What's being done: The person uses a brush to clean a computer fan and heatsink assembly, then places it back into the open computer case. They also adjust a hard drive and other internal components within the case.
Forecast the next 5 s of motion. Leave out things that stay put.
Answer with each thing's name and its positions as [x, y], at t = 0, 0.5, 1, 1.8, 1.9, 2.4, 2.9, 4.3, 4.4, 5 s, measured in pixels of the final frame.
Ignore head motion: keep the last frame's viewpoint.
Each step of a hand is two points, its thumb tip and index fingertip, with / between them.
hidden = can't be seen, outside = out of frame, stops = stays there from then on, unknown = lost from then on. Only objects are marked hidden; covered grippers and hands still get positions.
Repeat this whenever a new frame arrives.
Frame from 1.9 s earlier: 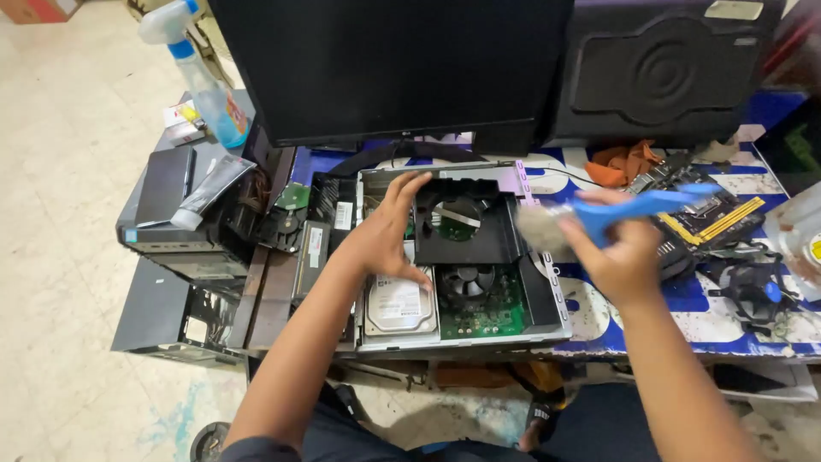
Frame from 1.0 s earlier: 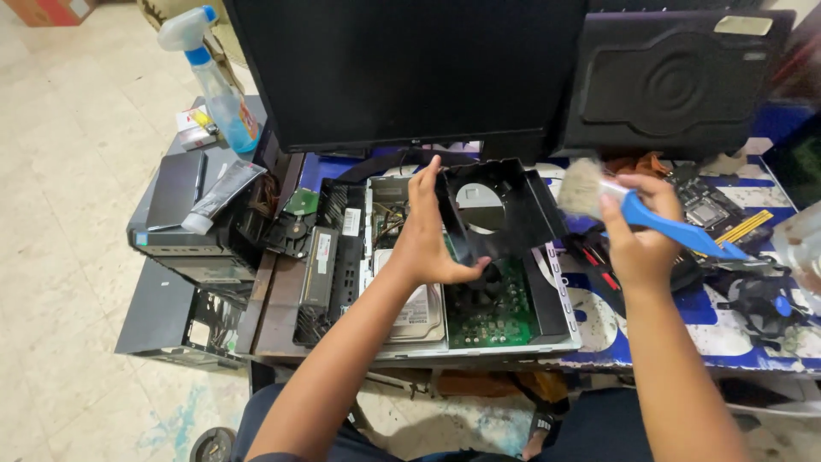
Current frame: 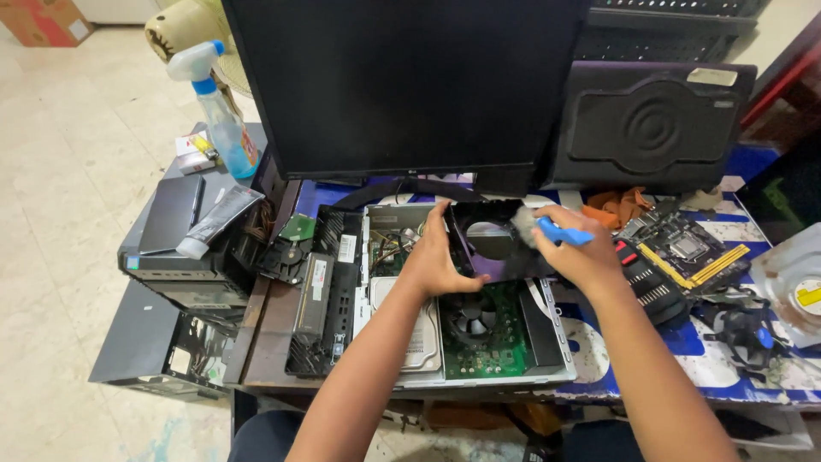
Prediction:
blue-handled paintbrush: [550, 230] [541, 241] [548, 238] [516, 234] [520, 230] [497, 224] [504, 214] [586, 284] [603, 297] [594, 315]
right hand: [539, 234]/[536, 218] [533, 246]/[529, 235] [526, 243]/[522, 227] [485, 248]/[484, 234] [487, 245]/[487, 231] [479, 239]/[476, 225] [491, 220]/[489, 208] [551, 282]/[551, 263] [567, 289]/[563, 273] [560, 302]/[555, 292]

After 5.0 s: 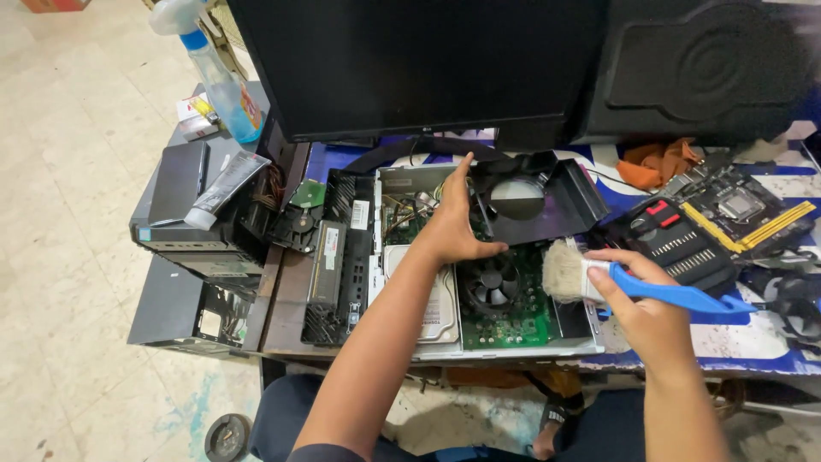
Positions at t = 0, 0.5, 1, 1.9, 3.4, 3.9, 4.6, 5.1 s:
blue-handled paintbrush: [635, 286] [561, 225] [539, 189] [585, 213] [404, 243] [430, 220] [421, 253] [408, 293]
black plastic fan shroud with round hole: [529, 199] [529, 202] [528, 204] [530, 201] [377, 287] [399, 268] [394, 269] [398, 263]
left hand: [507, 247]/[469, 155] [508, 255]/[473, 155] [506, 256]/[478, 156] [507, 254]/[473, 160] [381, 340]/[328, 280] [367, 301]/[335, 269] stops
right hand: [595, 271]/[589, 260] [558, 241]/[553, 213] [523, 194]/[517, 177] [571, 227]/[561, 210] [399, 264]/[397, 241] [429, 231]/[425, 215] [429, 282]/[426, 258] [427, 304]/[414, 271]

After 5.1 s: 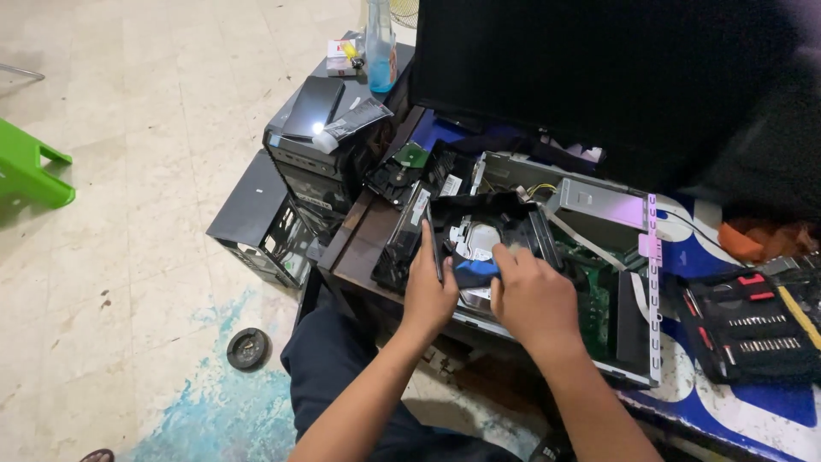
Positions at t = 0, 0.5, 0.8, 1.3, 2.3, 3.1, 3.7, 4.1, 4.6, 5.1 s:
blue-handled paintbrush: [485, 268] [510, 208] [468, 210] [453, 240] [489, 255] [480, 197] [509, 235] [537, 258] [554, 273] [697, 313]
black plastic fan shroud with round hole: [488, 237] [483, 244] [485, 248] [484, 247] [489, 236] [493, 244] [498, 240] [497, 237] [498, 238] [531, 234]
left hand: [448, 263]/[423, 222] [451, 265]/[424, 222] [451, 264]/[425, 223] [452, 266]/[424, 223] [427, 228]/[429, 195] [420, 234]/[431, 192] [459, 252]/[435, 195] [457, 251]/[434, 197] [449, 252]/[434, 200] [465, 220]/[469, 204]
right hand: [499, 284]/[498, 251] [487, 221]/[485, 188] [461, 223]/[455, 199] [452, 257]/[442, 249] [462, 269]/[471, 250] [451, 214]/[463, 196] [469, 249]/[482, 227] [519, 280]/[522, 249] [526, 272]/[532, 248] [638, 288]/[671, 264]

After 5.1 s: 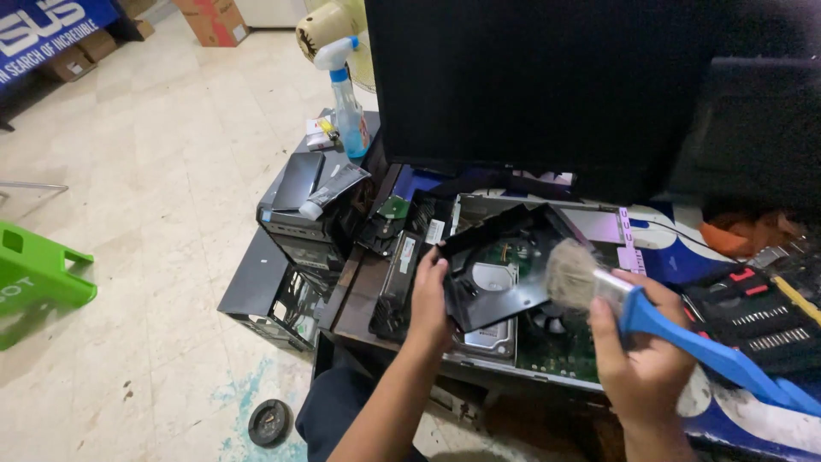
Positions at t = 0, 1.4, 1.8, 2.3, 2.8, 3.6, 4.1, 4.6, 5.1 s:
blue-handled paintbrush: [654, 321] [548, 297] [624, 284] [588, 286] [570, 276] [577, 297] [598, 277] [626, 306] [595, 322]
black plastic fan shroud with round hole: [505, 266] [495, 271] [504, 267] [498, 272] [491, 280] [488, 285] [490, 284] stops
left hand: [439, 262]/[444, 246] [468, 277]/[447, 234] [525, 328]/[534, 312] [500, 336]/[543, 341] [502, 349]/[491, 293] [497, 337]/[480, 297] [496, 336]/[484, 295] stops
right hand: [597, 304]/[622, 277] [519, 298]/[524, 280] [645, 277]/[614, 252] [580, 281]/[569, 269] [557, 266]/[552, 275] [534, 309]/[541, 301] [573, 288]/[585, 275] [584, 305]/[595, 303] [566, 318]/[578, 311]

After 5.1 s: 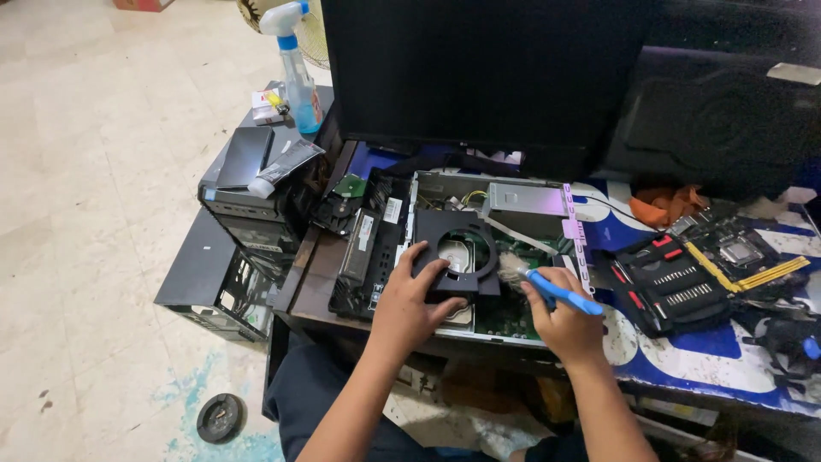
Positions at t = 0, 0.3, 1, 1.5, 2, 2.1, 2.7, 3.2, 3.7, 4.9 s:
blue-handled paintbrush: [546, 285] [548, 285] [547, 286] [553, 288] [551, 292] [548, 290] [542, 287] [541, 286] [577, 269] [565, 278]
right hand: [521, 283]/[532, 276] [523, 282]/[535, 276] [525, 283]/[534, 274] [529, 284]/[539, 275] [527, 284]/[540, 277] [524, 284]/[536, 276] [520, 284]/[536, 276] [521, 282]/[534, 272] [543, 268]/[553, 265] [535, 269]/[543, 264]

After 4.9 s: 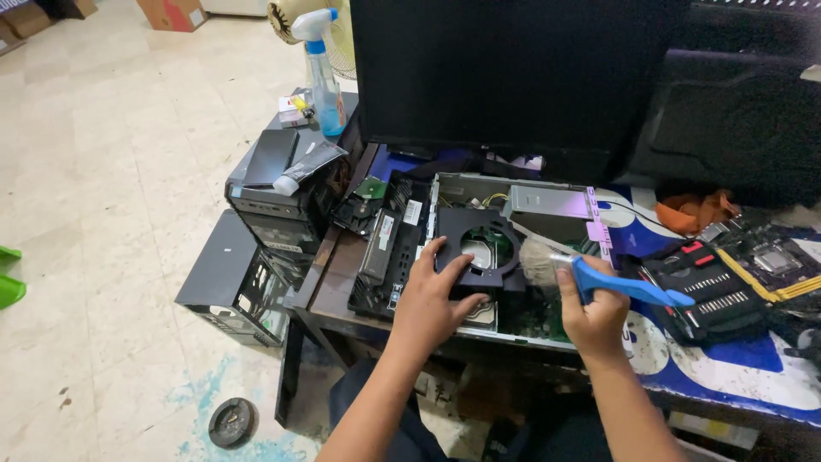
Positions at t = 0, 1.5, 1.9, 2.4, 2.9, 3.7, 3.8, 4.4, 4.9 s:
blue-handled paintbrush: [593, 278] [603, 280] [511, 115] [587, 138] [595, 227] [574, 281] [574, 294] [572, 284] [582, 281]
left hand: [484, 300]/[471, 259] [483, 295]/[469, 256] [485, 296]/[472, 258] [483, 296]/[471, 256] [482, 296]/[470, 256] [478, 306]/[468, 260] [492, 311]/[468, 260] [491, 308]/[443, 237] [491, 306]/[446, 238]
right hand: [561, 268]/[569, 264] [591, 269]/[586, 254] [501, 120]/[497, 97] [588, 141]/[579, 130] [580, 234]/[579, 206] [560, 283]/[562, 265] [557, 295]/[559, 279] [554, 275]/[550, 261] [560, 275]/[558, 262]

